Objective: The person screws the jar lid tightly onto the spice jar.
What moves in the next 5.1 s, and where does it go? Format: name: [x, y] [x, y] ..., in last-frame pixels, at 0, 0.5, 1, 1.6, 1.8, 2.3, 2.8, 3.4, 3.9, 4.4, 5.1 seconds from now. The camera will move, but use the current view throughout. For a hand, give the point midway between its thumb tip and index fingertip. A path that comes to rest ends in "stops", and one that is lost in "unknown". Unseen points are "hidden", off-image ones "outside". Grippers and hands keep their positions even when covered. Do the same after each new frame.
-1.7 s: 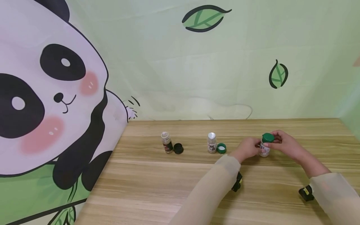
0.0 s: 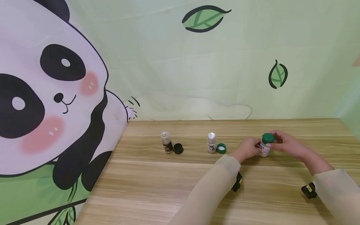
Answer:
left hand: [255, 145] [256, 146] [255, 146] [256, 146] [256, 145] [256, 145] [256, 145] [257, 145] [255, 141] [247, 140] [240, 152]
right hand: [256, 138] [256, 137] [257, 137] [257, 138] [257, 139] [256, 138] [257, 137] [257, 137] [258, 138] [266, 138] [265, 149]

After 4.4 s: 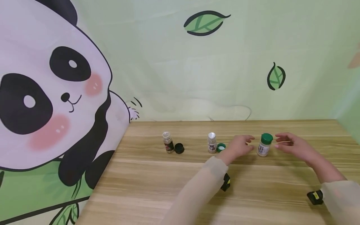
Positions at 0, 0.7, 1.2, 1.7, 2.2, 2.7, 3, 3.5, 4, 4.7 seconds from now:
left hand: [247, 140] [240, 151] [232, 161] [216, 159] [203, 152] [200, 144] [201, 139] [204, 136] [206, 137] [207, 137]
right hand: [265, 138] [264, 148] [254, 158] [244, 159] [228, 155] [222, 150] [220, 146] [216, 143] stops

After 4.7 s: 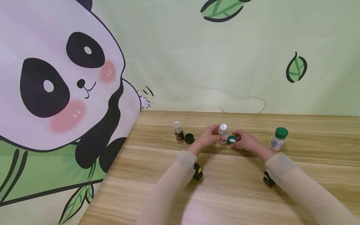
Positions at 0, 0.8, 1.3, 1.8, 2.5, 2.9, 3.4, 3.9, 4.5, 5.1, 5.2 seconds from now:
green jar lid: [232, 140] [232, 140] [233, 139] [235, 136] [233, 129] [233, 128] [231, 125] [224, 125] stops
right hand: [226, 138] [226, 138] [227, 138] [228, 135] [226, 128] [224, 127] [222, 124] [218, 123] stops

